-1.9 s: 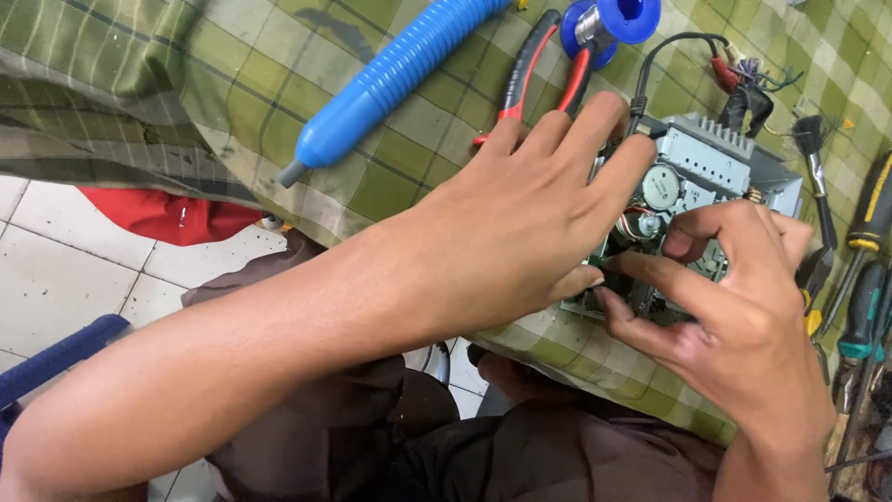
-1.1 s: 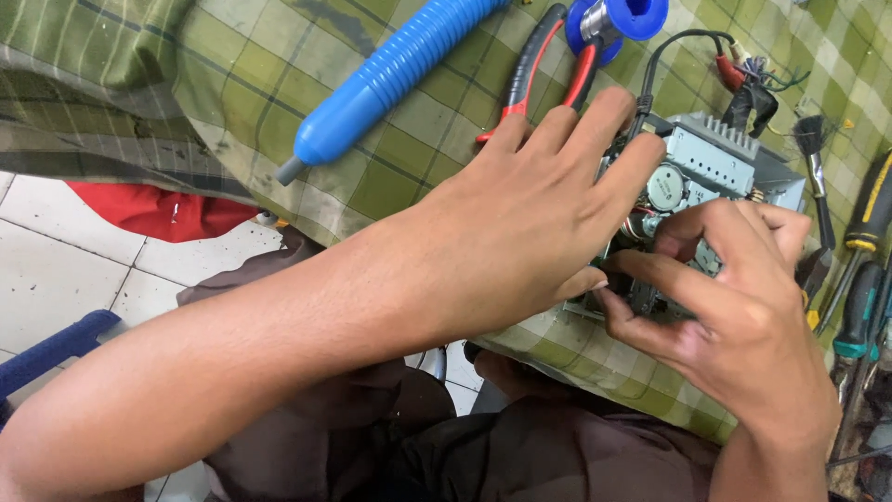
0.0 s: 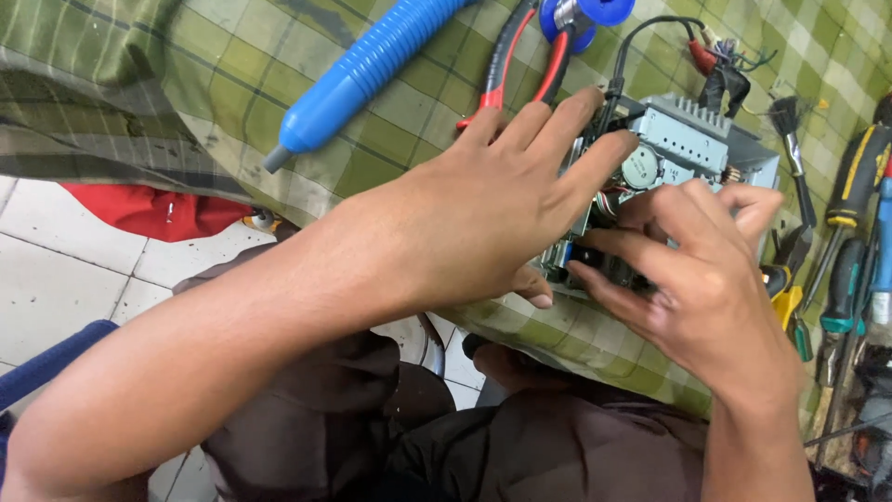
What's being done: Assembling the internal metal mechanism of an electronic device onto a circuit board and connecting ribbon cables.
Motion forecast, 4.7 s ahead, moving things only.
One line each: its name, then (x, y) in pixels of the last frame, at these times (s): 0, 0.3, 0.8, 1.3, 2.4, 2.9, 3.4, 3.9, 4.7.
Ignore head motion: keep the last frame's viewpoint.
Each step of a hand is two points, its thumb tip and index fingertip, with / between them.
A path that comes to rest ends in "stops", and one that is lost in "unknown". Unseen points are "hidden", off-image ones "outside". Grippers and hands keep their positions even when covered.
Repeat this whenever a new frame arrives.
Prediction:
left hand: (536, 301)/(615, 140) (542, 299)/(623, 140) (552, 308)/(635, 145) (556, 300)/(641, 147) (550, 300)/(646, 135) (549, 298)/(656, 123) (548, 299)/(646, 131) (575, 305)/(659, 149) (643, 295)/(694, 191)
right hand: (571, 265)/(601, 253) (577, 271)/(605, 258) (582, 270)/(609, 256) (584, 279)/(607, 238) (586, 282)/(612, 237) (581, 272)/(602, 236) (583, 276)/(606, 241) (671, 331)/(750, 201) (738, 340)/(784, 269)

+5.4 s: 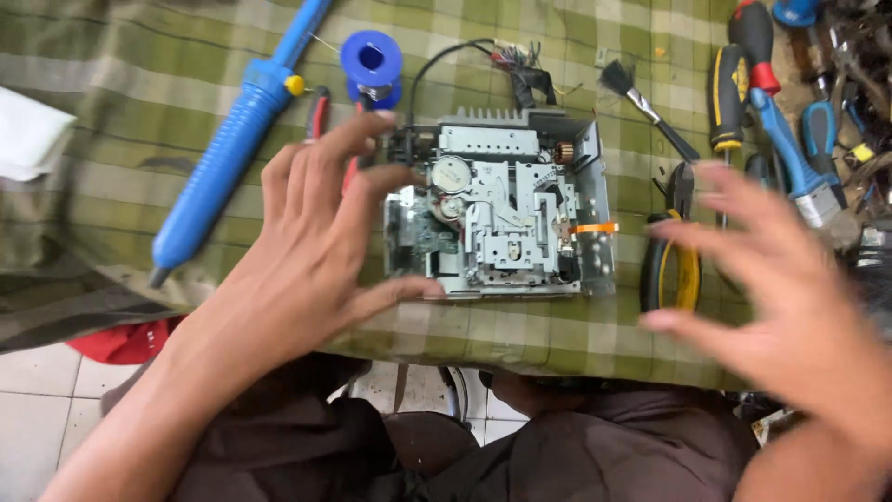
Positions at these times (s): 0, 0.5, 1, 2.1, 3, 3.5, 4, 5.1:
left hand: (443, 290)/(406, 177) (385, 212)/(369, 147) (384, 181)/(353, 68) (336, 258)/(304, 212) (347, 240)/(284, 185) (313, 93)/(280, 53) outside (420, 404)/(409, 401)
right hand: (654, 315)/(666, 229) (663, 406)/(709, 327) (665, 391)/(729, 333) (665, 393)/(727, 353) (592, 156)/(644, 186) (662, 100)/(655, 114) (632, 106)/(641, 133) (794, 82)/(795, 100)

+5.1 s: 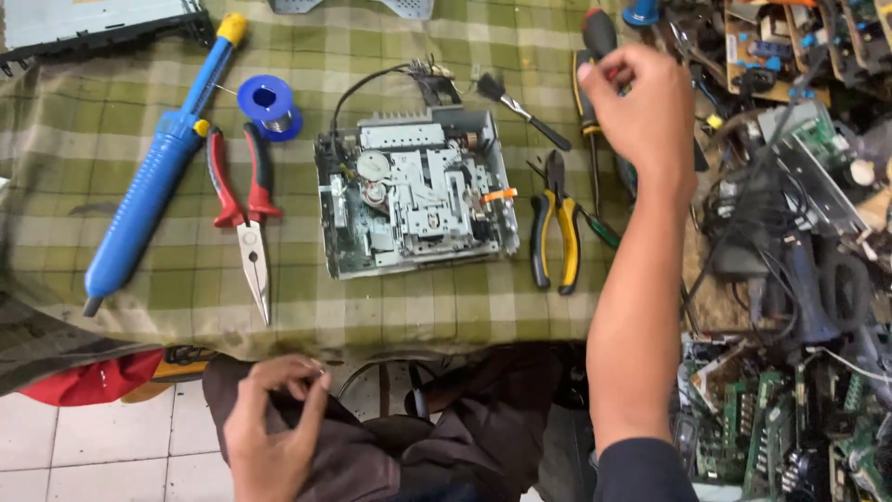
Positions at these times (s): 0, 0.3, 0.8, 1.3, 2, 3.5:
yellow and black cutting pliers: (556, 220) (556, 220) (577, 181) (573, 160) stops
small green-handled screwdriver: (594, 223) (594, 223) (594, 223) (583, 239) (548, 254) (548, 254)
long screwdriver with red and black handle: (601, 39) (601, 39) (601, 39) (601, 39) (601, 39) (641, 118)
blue-handled paintbrush: (638, 139) (638, 139) (638, 139) (638, 139) (649, 156) (616, 154)
tiny metal screw: (319, 368) (319, 432) (366, 444) (374, 457) (315, 446) hidden
left hand: (323, 376)/(310, 373) (322, 433)/(309, 431) (366, 450)/(355, 444) (372, 468)/(368, 459) (311, 463)/(300, 449) (387, 393)/(381, 379)
right hand: (584, 74)/(593, 87) (623, 121)/(624, 129) (569, 229)/(593, 201) (601, 248)/(605, 235) (622, 222)/(649, 210) (618, 75)/(619, 85)

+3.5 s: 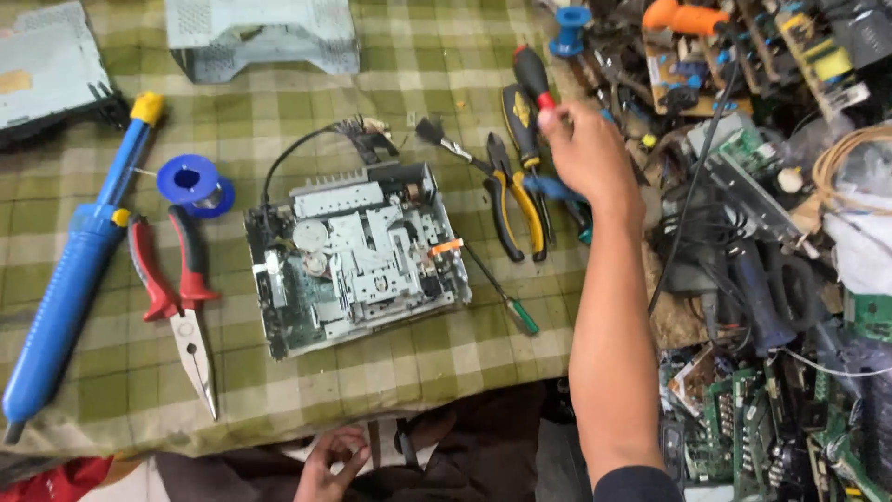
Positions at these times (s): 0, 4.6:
long screwdriver with red and black handle: (574, 151) (336, 390)
left hand: (366, 449)/(359, 436) (275, 382)/(267, 342)
right hand: (544, 115)/(548, 121) (562, 161)/(602, 225)

